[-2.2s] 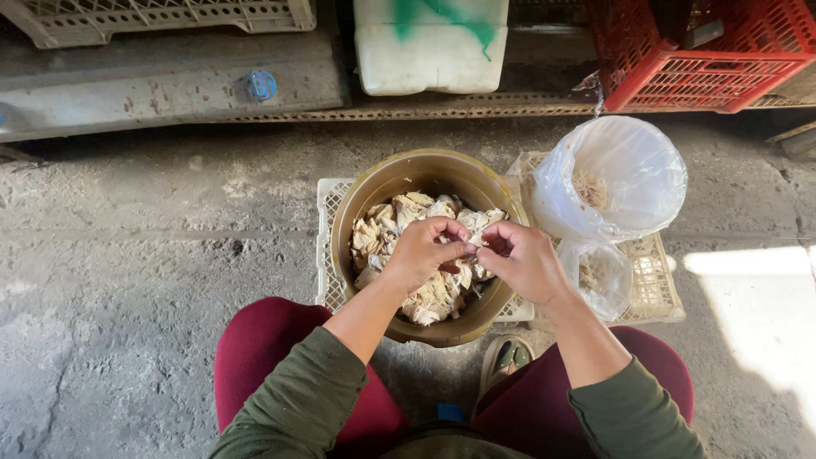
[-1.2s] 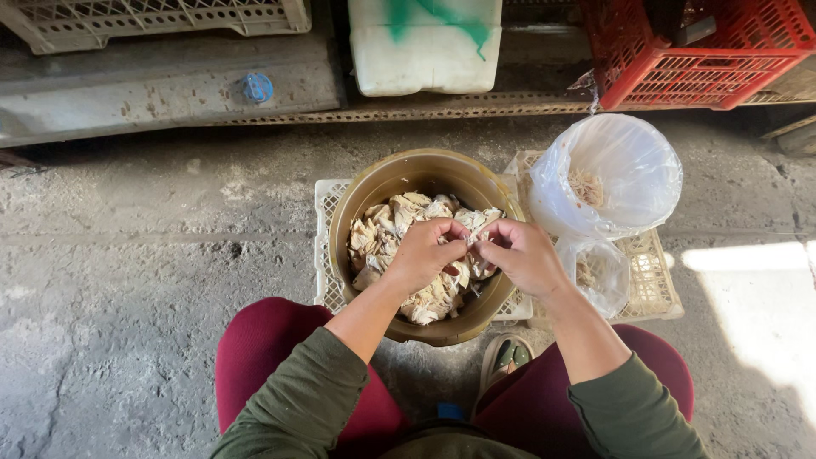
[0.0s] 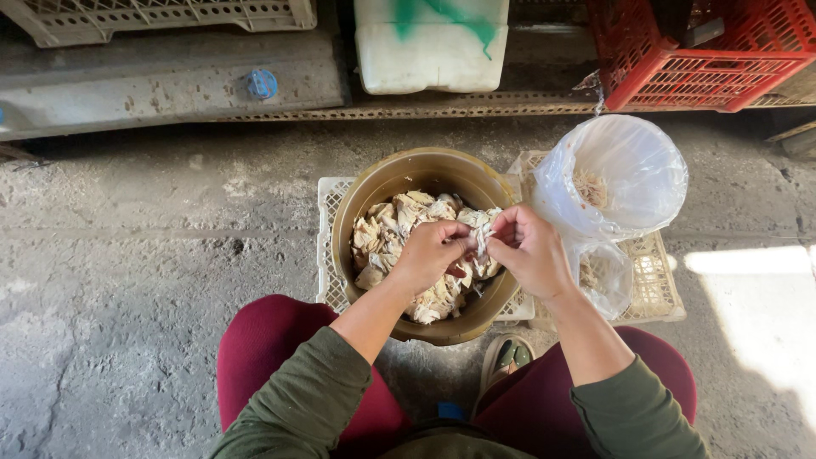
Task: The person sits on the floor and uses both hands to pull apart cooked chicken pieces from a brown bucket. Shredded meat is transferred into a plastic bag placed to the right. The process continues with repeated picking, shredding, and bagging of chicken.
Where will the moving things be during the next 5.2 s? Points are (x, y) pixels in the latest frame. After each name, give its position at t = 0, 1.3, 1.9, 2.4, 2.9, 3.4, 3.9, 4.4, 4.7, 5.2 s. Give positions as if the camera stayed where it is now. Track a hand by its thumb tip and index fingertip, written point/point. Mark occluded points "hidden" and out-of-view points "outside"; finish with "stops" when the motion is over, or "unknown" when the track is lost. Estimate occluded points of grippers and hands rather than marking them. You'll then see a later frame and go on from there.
right hand: (486, 242)/(494, 230) (490, 229)/(481, 224) (487, 242)/(485, 235) (502, 227)/(501, 223) (489, 251)/(487, 238) (489, 254)/(490, 242) (488, 247)/(489, 238) (502, 237)/(500, 231) (485, 239)/(483, 231) (477, 251)/(482, 240)

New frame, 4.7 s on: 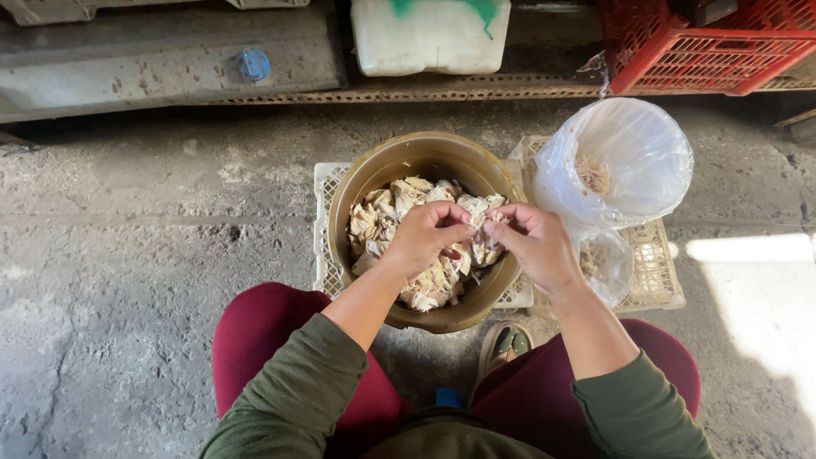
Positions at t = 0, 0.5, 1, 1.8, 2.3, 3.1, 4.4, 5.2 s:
small cooked chicken piece: (481, 222) (476, 229) (485, 222) (471, 221) (450, 219) (473, 221) (475, 226) (467, 221)
left hand: (471, 228)/(470, 227) (469, 234)/(469, 230) (474, 233)/(472, 229) (463, 228)/(463, 226) (449, 235)/(461, 205) (469, 234)/(471, 212) (475, 228)/(475, 226) (465, 226)/(466, 223)
right hand: (485, 226)/(484, 218) (477, 239)/(482, 227) (489, 230)/(488, 222) (503, 217)/(499, 208) (583, 197)/(584, 188) (484, 236)/(483, 223) (484, 235)/(482, 228) (516, 229)/(517, 221)

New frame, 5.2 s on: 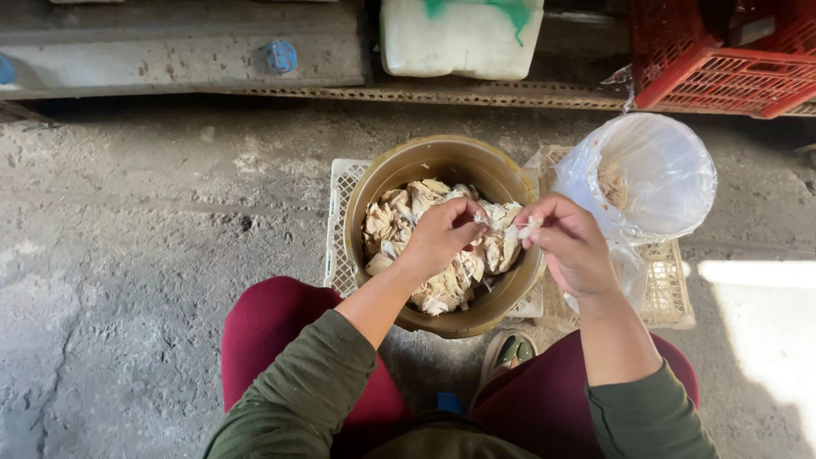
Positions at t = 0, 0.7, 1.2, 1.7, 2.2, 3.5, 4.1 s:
small cooked chicken piece: (485, 224) (490, 228) (492, 226) (495, 229) (498, 229) (744, 197) hidden
left hand: (481, 229)/(483, 226) (481, 230)/(482, 229) (489, 231)/(486, 225) (486, 232)/(487, 232) (489, 236)/(489, 234) (457, 209)/(463, 202) (476, 248)/(478, 224)
right hand: (534, 235)/(536, 228) (509, 230)/(511, 227) (496, 238)/(494, 224) (502, 239)/(505, 228) (502, 237)/(497, 228) (757, 184)/(762, 185) (653, 196)/(645, 185)

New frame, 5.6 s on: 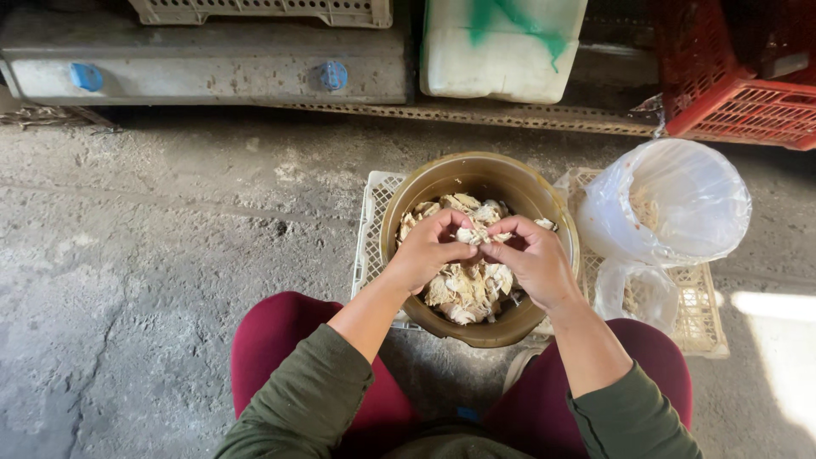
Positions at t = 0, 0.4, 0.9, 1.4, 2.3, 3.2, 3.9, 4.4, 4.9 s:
cooked chicken chunk: (476, 235) (454, 223) (500, 242) (502, 245) (483, 233) (490, 232) stops
left hand: (473, 249)/(470, 230) (454, 230)/(460, 210) (507, 249)/(504, 244) (506, 253)/(505, 246) (490, 244)/(488, 245) (502, 243)/(500, 238) (508, 244)/(503, 240) (506, 246)/(502, 240) (499, 247)/(502, 239)
right hand: (487, 247)/(489, 235) (546, 237)/(544, 221) (530, 254)/(529, 237) (526, 256)/(527, 249) (524, 249)/(524, 244) (531, 246)/(530, 239) (534, 246)/(537, 247) (518, 252)/(515, 245) (528, 247)/(530, 245)

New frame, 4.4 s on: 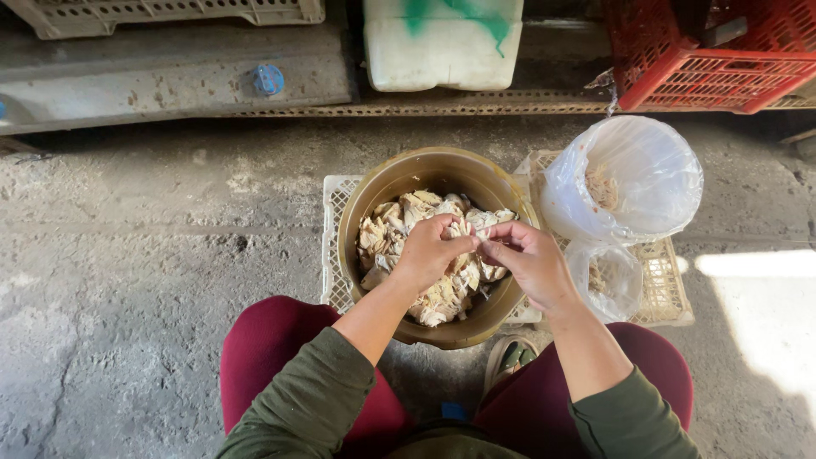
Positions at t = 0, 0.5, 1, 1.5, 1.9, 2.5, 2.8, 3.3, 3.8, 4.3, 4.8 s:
cooked chicken chunk: (464, 229) (460, 228) (465, 234) (472, 237) (472, 238) (476, 235) (475, 234) (480, 235) (480, 231) (456, 224) (466, 227)
left hand: (474, 241)/(470, 235) (468, 243)/(470, 235) (470, 249)/(473, 240) (468, 247)/(479, 236) (473, 245)/(471, 242) (471, 244)/(477, 236) (466, 246)/(478, 221) (470, 248)/(475, 236) (475, 244)/(475, 234) (467, 230)/(463, 231) (466, 235)/(470, 229)
right hand: (487, 245)/(484, 239) (496, 240)/(498, 238) (493, 247)/(491, 244) (480, 253)/(483, 242) (492, 250)/(488, 246) (501, 235)/(499, 231) (480, 249)/(482, 236) (495, 240)/(499, 231) (490, 248)/(486, 241) (513, 227)/(509, 220) (504, 229)/(503, 229)

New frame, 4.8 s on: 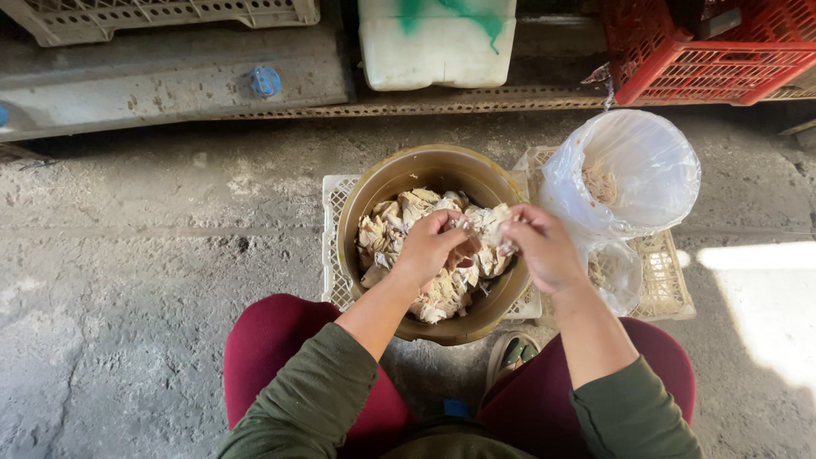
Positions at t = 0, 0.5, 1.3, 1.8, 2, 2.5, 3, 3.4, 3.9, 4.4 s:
cooked chicken chunk: (464, 224) (470, 227) (474, 230) (473, 227) (470, 226) (470, 229) (477, 227) (476, 230) (480, 231) (482, 232)
left hand: (464, 232)/(468, 226) (471, 234)/(472, 229) (474, 239)/(478, 229) (475, 237)/(478, 228) (472, 239)/(474, 230) (474, 240)/(475, 229) (476, 234)/(476, 233) (474, 240)/(472, 239) stops
right hand: (502, 225)/(501, 225) (482, 238)/(480, 236) (485, 246)/(486, 245) (489, 234)/(484, 234) (485, 242)/(481, 239) (489, 244)/(487, 241) (513, 229)/(503, 222) (482, 239)/(484, 234) (481, 244)/(482, 233) (489, 240)/(489, 230)

